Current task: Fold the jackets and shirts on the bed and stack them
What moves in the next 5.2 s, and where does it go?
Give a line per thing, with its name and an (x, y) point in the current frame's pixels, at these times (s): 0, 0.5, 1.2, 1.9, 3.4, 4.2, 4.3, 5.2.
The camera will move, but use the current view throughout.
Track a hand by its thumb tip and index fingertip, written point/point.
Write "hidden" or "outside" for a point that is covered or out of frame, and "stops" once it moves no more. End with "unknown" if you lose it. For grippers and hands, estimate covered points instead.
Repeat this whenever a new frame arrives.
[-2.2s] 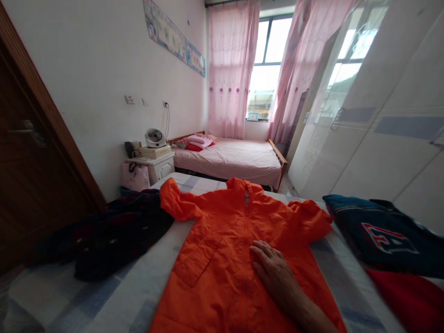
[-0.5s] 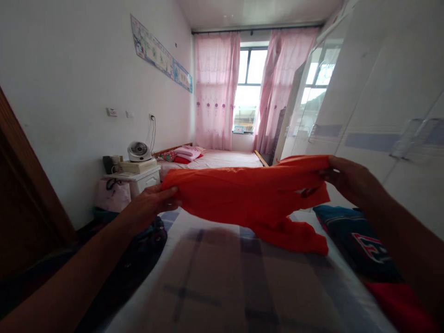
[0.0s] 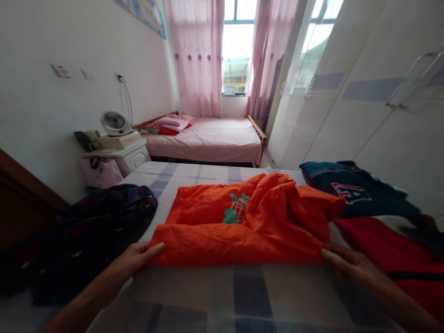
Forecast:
orange zip jacket: (243, 225) (250, 233) (246, 230) (244, 228) (238, 226) (248, 221) (248, 221) (248, 228)
left hand: (166, 246)/(161, 261) (153, 232)/(153, 226) (177, 215)/(170, 216) (175, 204)/(172, 207) (185, 208)/(187, 200) (284, 183)/(280, 182) (286, 180)/(283, 176) (195, 220)/(186, 214)

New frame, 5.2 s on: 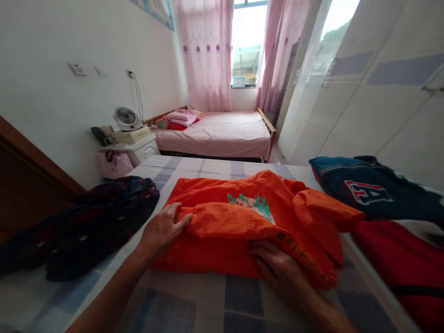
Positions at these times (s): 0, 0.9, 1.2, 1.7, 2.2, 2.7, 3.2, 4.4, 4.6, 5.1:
orange zip jacket: (246, 225) (243, 228) (242, 226) (239, 227) (240, 226) (238, 227) (235, 226) (230, 230) (228, 225) (227, 225)
left hand: (191, 214)/(184, 207) (170, 232)/(171, 222) (170, 233)/(173, 224) (210, 248)/(213, 231) (210, 249)/(213, 231) (209, 248)/(212, 231) (209, 249)/(212, 231) (255, 287)/(258, 280) (263, 258)/(263, 259) (265, 257)/(265, 254)
right hand: (259, 260)/(247, 257) (288, 255)/(281, 257) (294, 261)/(299, 257) (289, 264)/(287, 264) (288, 258)/(285, 262) (302, 258)/(301, 262) (276, 257)/(277, 258) (288, 244)/(280, 241) (275, 244)/(268, 243) (277, 244)/(269, 242)

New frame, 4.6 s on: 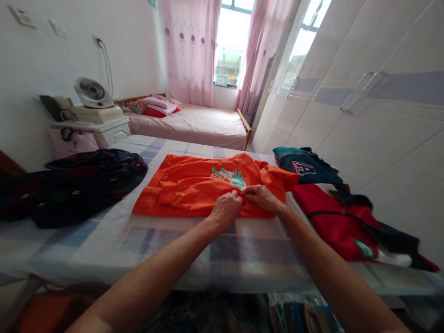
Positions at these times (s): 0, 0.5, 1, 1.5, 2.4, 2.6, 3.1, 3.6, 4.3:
orange zip jacket: (214, 185) (213, 185) (218, 185) (219, 189) (217, 194) (217, 194) (220, 185) (221, 191) (219, 192)
left hand: (238, 202)/(238, 206) (240, 201)/(240, 202) (229, 190)/(230, 189) (193, 184)/(194, 182) (170, 154)/(172, 152) (177, 161)/(183, 156) (169, 153)/(172, 155) (169, 163)/(176, 165) unknown
right hand: (247, 195)/(242, 196) (248, 196)/(242, 197) (248, 187)/(242, 188) (227, 195)/(227, 185) (246, 157)/(249, 158) unknown

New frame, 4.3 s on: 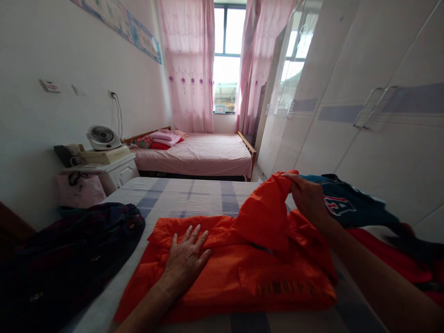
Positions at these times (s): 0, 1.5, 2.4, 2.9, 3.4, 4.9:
right hand: (289, 182)/(281, 176) (288, 216)/(280, 208) (288, 221)/(276, 214) (275, 234)/(265, 231) (278, 229)/(268, 226) (253, 228)/(244, 210)

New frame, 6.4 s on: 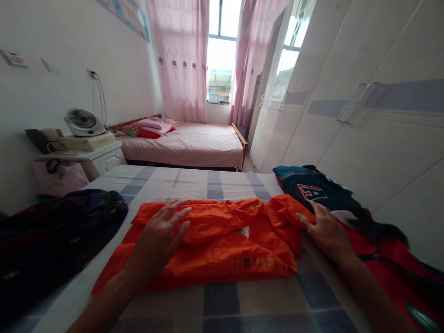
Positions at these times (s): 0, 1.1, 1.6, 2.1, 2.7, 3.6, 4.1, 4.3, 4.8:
orange zip jacket: (215, 240) (212, 238) (210, 239) (208, 240) (209, 241) (183, 234) (132, 260) (148, 251) (164, 239)
left hand: (188, 224)/(192, 209) (275, 219)/(271, 214) (246, 240)/(250, 219) (255, 243)/(254, 235) (260, 253)/(254, 233) (177, 225)/(198, 216) (106, 322)/(122, 304) (113, 285)/(131, 272) (123, 233)/(131, 226)
right hand: (298, 214)/(308, 200) (306, 201)/(304, 206) (297, 211)/(286, 212) (280, 214)/(274, 217) (277, 215)/(270, 218) (193, 179)/(191, 167) (140, 210)/(137, 214) (170, 198)/(177, 190) (193, 197)/(196, 203)

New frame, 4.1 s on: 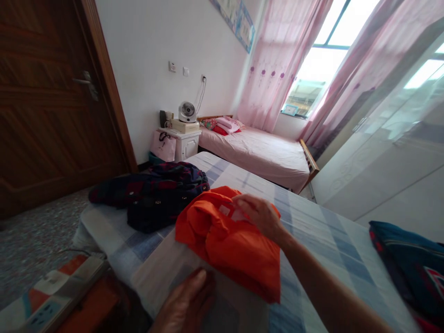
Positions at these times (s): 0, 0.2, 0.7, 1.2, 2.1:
orange zip jacket: (229, 240) (232, 238) (253, 238) (276, 263) (270, 262)
left hand: (199, 273)/(205, 266) (214, 251)/(218, 247) (225, 214)/(225, 209) (248, 218)/(249, 204) (265, 200)/(258, 188)
right hand: (239, 202)/(232, 202) (253, 200)/(254, 194) (285, 213)/(279, 218) (330, 272)/(326, 259) (279, 215)/(283, 207)

